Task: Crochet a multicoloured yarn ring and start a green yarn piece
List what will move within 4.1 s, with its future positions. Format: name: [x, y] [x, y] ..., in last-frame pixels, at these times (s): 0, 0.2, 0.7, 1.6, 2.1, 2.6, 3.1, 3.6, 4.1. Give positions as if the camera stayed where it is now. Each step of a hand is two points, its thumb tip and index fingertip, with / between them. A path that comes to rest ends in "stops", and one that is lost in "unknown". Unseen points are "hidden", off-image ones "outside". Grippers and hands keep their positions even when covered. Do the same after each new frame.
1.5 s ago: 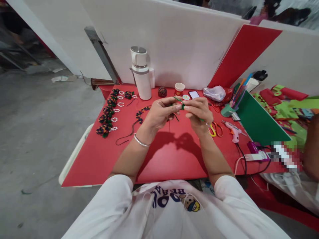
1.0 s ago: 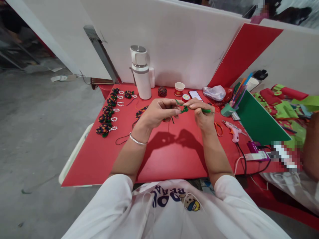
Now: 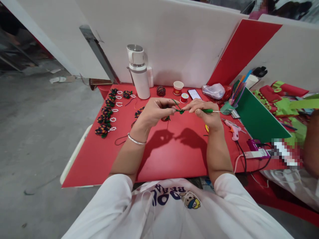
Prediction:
green-handled crochet hook: [200, 111] [200, 113] [196, 115] [194, 113] [195, 118] [204, 120] [206, 119] [208, 116] [195, 125]
small green crochet piece: [181, 112] [180, 108] [177, 105] [178, 106] [181, 106] [180, 109] [177, 111] [178, 114] [183, 109]
left hand: [177, 112]/[180, 105] [178, 108]/[178, 100] [174, 107]/[176, 99] [182, 105]/[177, 97] [184, 106]/[181, 95] [181, 111]/[181, 100] [177, 113]/[179, 103] [178, 115]/[182, 106] [184, 111]/[184, 100]
right hand: [194, 112]/[189, 113] [188, 112]/[183, 113] [184, 118]/[180, 114] [182, 114]/[178, 111] [179, 116]/[177, 112] [187, 123]/[187, 114] [189, 125]/[186, 117] [196, 118]/[189, 116] [183, 120]/[182, 113]

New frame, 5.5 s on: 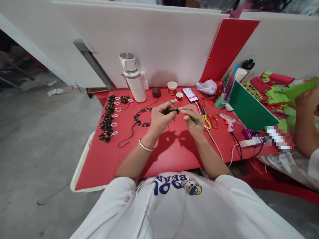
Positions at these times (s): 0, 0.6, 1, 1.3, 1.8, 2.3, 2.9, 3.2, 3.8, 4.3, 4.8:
green-handled crochet hook: [192, 118] [188, 122] [193, 110] [193, 110] [195, 109] [196, 109] [189, 128] [187, 126] [195, 118] [188, 118] [185, 123]
left hand: [178, 113]/[179, 102] [179, 113]/[179, 103] [175, 113]/[176, 109] [174, 115]/[175, 110] [173, 114]/[174, 108] [173, 113]/[174, 107] [176, 108]/[174, 104] [175, 108]/[173, 103] [171, 113]/[171, 109] [176, 110]/[176, 108] [179, 113]/[177, 103]
right hand: [183, 118]/[179, 113] [179, 119]/[176, 113] [189, 111]/[183, 110] [189, 112]/[183, 111] [191, 109]/[185, 113] [189, 110]/[185, 115] [175, 122]/[173, 121] [174, 122]/[172, 119] [186, 120]/[181, 122] [180, 120]/[175, 119] [176, 121]/[172, 116]

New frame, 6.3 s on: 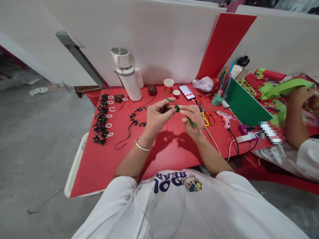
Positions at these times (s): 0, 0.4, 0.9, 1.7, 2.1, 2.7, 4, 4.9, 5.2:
green-handled crochet hook: [191, 121] [190, 117] [189, 108] [181, 102] [181, 102] [182, 101] [183, 102] [183, 102] [179, 107]
small green crochet piece: [177, 108] [177, 108] [176, 106] [168, 101] [169, 101] [168, 102] [170, 103] [169, 102] [167, 101]
left hand: [180, 110]/[176, 100] [178, 109]/[175, 100] [180, 108]/[174, 96] [173, 103]/[166, 92] [172, 101]/[166, 92] [172, 104]/[166, 93] [171, 102]/[166, 92] stops
right hand: [182, 120]/[179, 113] [180, 113]/[179, 112] [180, 106]/[178, 104] [170, 105]/[171, 101] [171, 105]/[171, 101] [171, 102]/[172, 100] [172, 102]/[172, 100] [173, 101]/[171, 99] [170, 104]/[167, 102]

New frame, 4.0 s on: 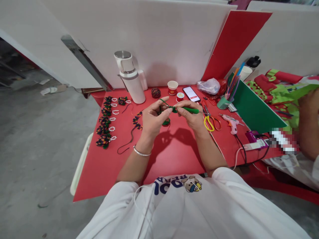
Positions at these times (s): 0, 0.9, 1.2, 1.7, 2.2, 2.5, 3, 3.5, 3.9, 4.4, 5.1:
green-handled crochet hook: [187, 109] [188, 110] [183, 114] [190, 115] [193, 115] [194, 116] [195, 115] [190, 116] [183, 120] [188, 118] [191, 120]
left hand: [175, 109]/[170, 98] [175, 109]/[169, 99] [175, 108]/[169, 99] [171, 111]/[168, 99] [169, 112]/[168, 100] [168, 114]/[169, 101] [174, 113]/[171, 101] [175, 111]/[170, 100] [174, 110]/[169, 98] [171, 113]/[169, 100] [167, 111]/[166, 101]
right hand: [177, 109]/[176, 107] [177, 108]/[175, 106] [173, 111]/[171, 109] [176, 115]/[174, 111] [178, 116]/[176, 113] [179, 118]/[177, 115] [180, 117]/[180, 114] [177, 116]/[175, 114] [173, 116]/[170, 113] [174, 119]/[172, 115] [174, 117]/[172, 116]

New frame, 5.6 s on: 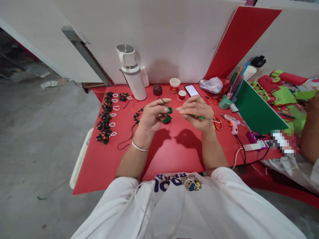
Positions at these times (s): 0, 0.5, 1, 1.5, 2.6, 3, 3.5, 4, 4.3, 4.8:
green-handled crochet hook: [195, 116] [196, 112] [191, 111] [189, 117] [197, 114] [191, 113] [191, 115] [192, 110] [193, 110] [192, 114]
small green crochet piece: [170, 110] [170, 110] [173, 109] [173, 107] [170, 113] [177, 112] [175, 109] stops
left hand: [167, 111]/[169, 101] [170, 109]/[171, 102] [176, 108]/[172, 99] [176, 109]/[173, 98] [172, 113]/[173, 105] [180, 114]/[178, 104] [179, 110]/[176, 104] stops
right hand: [180, 116]/[177, 114] [183, 113]/[179, 110] [179, 111]/[177, 108] [175, 115]/[174, 110] [184, 117]/[182, 113] [181, 115]/[177, 112] [177, 113]/[176, 108] [181, 110]/[178, 106] [182, 109]/[178, 107] [180, 111]/[178, 108]

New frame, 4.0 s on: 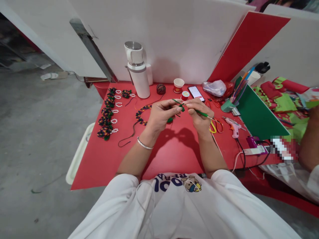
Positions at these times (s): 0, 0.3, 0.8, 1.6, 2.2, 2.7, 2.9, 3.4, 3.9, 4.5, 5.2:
green-handled crochet hook: [198, 112] [200, 111] [198, 115] [191, 118] [197, 109] [199, 109] [199, 110] [200, 112] [200, 112] [190, 122] [202, 116]
small green crochet piece: [182, 108] [182, 108] [182, 108] [179, 106] [180, 110] [182, 111] [182, 112] [179, 115] [179, 114] [176, 106] [178, 113]
left hand: [185, 109]/[181, 102] [187, 109]/[182, 102] [186, 109]/[182, 104] [183, 107]/[180, 98] [182, 110]/[180, 107] [181, 113]/[181, 107] [181, 112]/[180, 108] [179, 112]/[178, 111] [179, 112]/[178, 109] [178, 106]/[175, 100] [175, 111]/[177, 106]
right hand: [187, 110]/[184, 107] [188, 110]/[184, 108] [186, 112]/[184, 108] [180, 113]/[178, 108] [189, 109]/[185, 108] [192, 109]/[187, 109] [192, 109]/[187, 110] [190, 114]/[186, 115] [188, 113]/[186, 114] [179, 115]/[177, 114] [190, 117]/[186, 116]

